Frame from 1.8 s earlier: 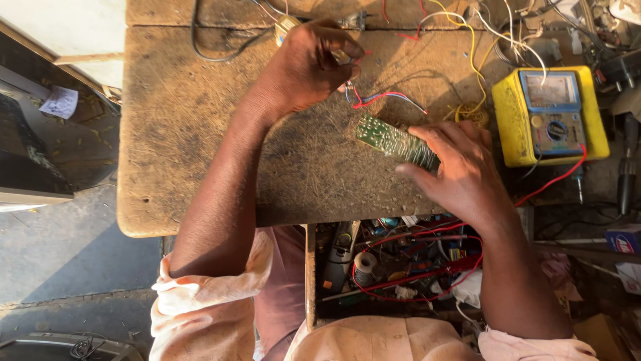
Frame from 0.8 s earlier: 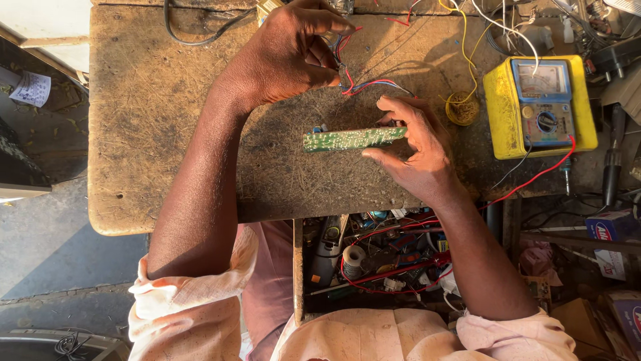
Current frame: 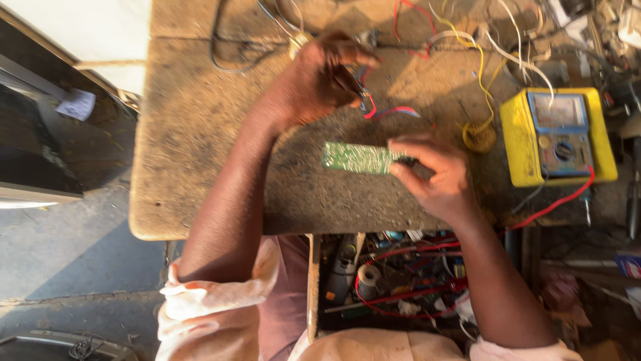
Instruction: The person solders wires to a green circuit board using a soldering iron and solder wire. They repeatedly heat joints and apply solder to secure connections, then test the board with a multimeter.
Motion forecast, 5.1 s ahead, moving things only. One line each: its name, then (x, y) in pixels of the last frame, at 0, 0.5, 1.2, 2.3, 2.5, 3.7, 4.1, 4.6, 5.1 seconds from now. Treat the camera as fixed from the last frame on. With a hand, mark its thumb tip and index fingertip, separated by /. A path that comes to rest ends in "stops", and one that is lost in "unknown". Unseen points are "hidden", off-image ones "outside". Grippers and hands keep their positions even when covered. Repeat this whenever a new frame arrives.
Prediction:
bundle of red, blue and white wires: (377, 114) (374, 111) (370, 99) (398, 105) (404, 106) (417, 111) (424, 132) (430, 137) (427, 140)
left hand: (357, 102)/(378, 65) (364, 97)/(375, 74) (360, 105)/(371, 83) (385, 124)/(410, 95) (390, 124)/(411, 96) (390, 94)/(408, 75) (381, 120)/(410, 114) (397, 151)/(413, 140) (395, 157)/(406, 148)
right hand: (392, 164)/(393, 147) (384, 134)/(394, 109) (376, 108)/(379, 104) (413, 96)/(417, 88) (423, 100)/(429, 85) (417, 127)/(417, 119) (419, 148)/(420, 140) (416, 155)/(418, 149) (411, 158)/(413, 150)

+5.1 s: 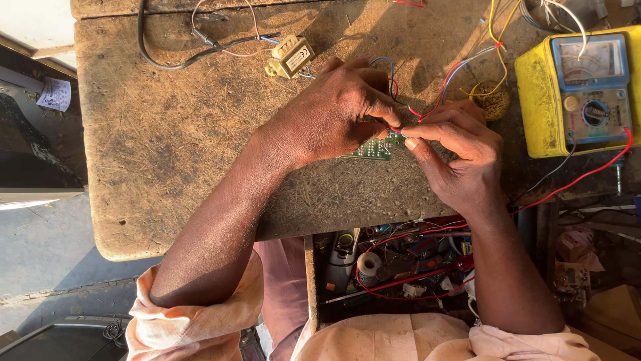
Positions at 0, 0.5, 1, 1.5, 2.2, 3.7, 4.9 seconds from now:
left hand: (388, 136)/(400, 126) (387, 137)/(397, 133) (383, 136)/(395, 130) (387, 134)/(387, 128) (389, 129)/(397, 121) (392, 134)/(398, 126) (393, 135)/(391, 127)
right hand: (407, 136)/(408, 128) (401, 145)/(407, 130) (404, 143)/(407, 133) (408, 136)/(411, 124) (390, 158)/(410, 107) (409, 133)/(405, 127) (404, 134)/(400, 125)

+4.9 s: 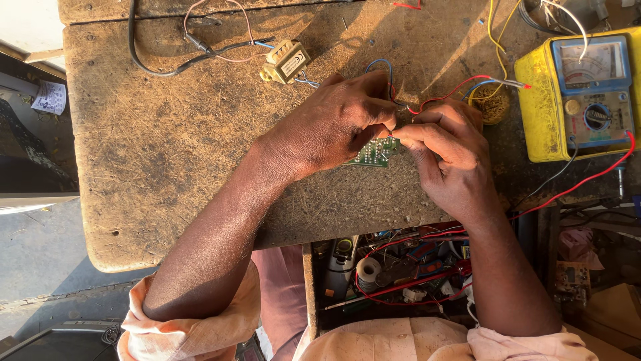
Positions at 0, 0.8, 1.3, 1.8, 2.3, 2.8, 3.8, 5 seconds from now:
bundle of red, blue and white wires: (419, 110) (419, 114) (419, 115) (421, 116) (420, 117) (421, 116) (431, 111) (436, 104)
soldering iron with black handle: hidden hidden hidden hidden hidden hidden outside (546, 135)
left hand: (392, 139)/(390, 132) (393, 144)/(395, 136) (389, 148)/(402, 141) (394, 147)/(399, 140) (390, 147)/(403, 140) (386, 145)/(396, 141) (384, 131)/(402, 136) (392, 123)/(403, 136)
right hand: (403, 138)/(400, 130) (405, 138)/(407, 132) (405, 140)/(406, 133) (407, 141)/(407, 134) (408, 139)/(408, 135) (434, 141)/(421, 129) outside (583, 129)/(603, 124)

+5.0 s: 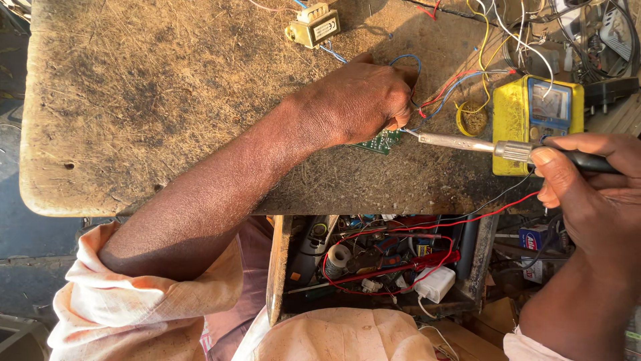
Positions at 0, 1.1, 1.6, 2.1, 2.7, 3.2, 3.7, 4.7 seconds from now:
soldering iron with black handle: (514, 150) (509, 149) (509, 150) (507, 152) (503, 155) (505, 155) (503, 158) (508, 154)
right hand: (543, 149)/(556, 148) (534, 158)/(549, 149) (536, 162)/(548, 152) (534, 167)/(545, 153) (520, 169)/(542, 158) (529, 167)/(545, 158) (525, 167)/(541, 158) (533, 162)/(546, 155)

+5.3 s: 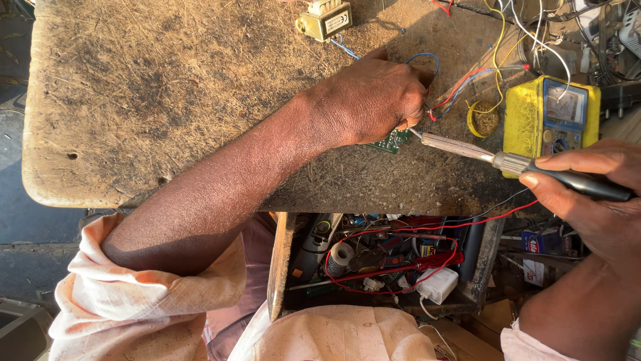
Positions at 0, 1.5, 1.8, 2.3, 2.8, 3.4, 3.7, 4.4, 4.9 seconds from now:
soldering iron with black handle: (512, 163) (500, 171) (501, 172) (509, 171) (609, 209) (623, 235) (630, 249) (596, 188) (623, 191)
left hand: (395, 119)/(403, 134) (389, 118)/(397, 127) (388, 117)/(397, 125) (385, 122)/(393, 130) (384, 118)/(392, 124) (392, 125)/(406, 128) (391, 136)/(408, 136) (398, 121)/(407, 119) (401, 100)/(425, 77)
right hand: (526, 179)/(550, 173) (506, 187)/(522, 173) (510, 189)/(531, 176) (527, 187)/(545, 182) (622, 247)/(621, 246) (629, 282)/(628, 280) (635, 262)/outside (592, 207)/(613, 202) (442, 123)/(478, 96)

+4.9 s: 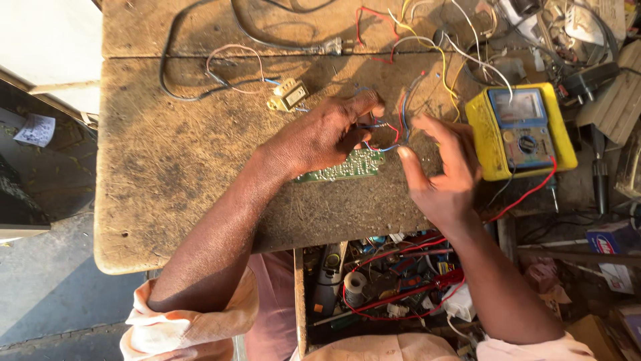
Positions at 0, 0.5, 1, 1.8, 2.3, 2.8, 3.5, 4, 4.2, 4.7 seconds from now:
bundle of red, blue and white wires: (398, 133) (396, 123) (398, 128) (404, 126) (406, 124) (397, 137) (392, 140) (388, 148) stops
left hand: (366, 136)/(378, 114) (368, 133)/(387, 94) (359, 111)/(376, 83) (336, 92)/(344, 65) (380, 150)/(393, 109) (374, 145)/(405, 113) (374, 140)/(396, 125) (383, 143)/(389, 127) (379, 141)/(388, 127) (374, 138)/(390, 116)
right hand: (406, 146)/(425, 118) (402, 128)/(404, 119) (416, 130)/(420, 127) (424, 135)/(425, 132) (422, 130)/(423, 126) (413, 144)/(410, 137) (403, 146)/(401, 140) (397, 155)/(397, 150) (396, 154)/(397, 149) (399, 156)/(397, 144)

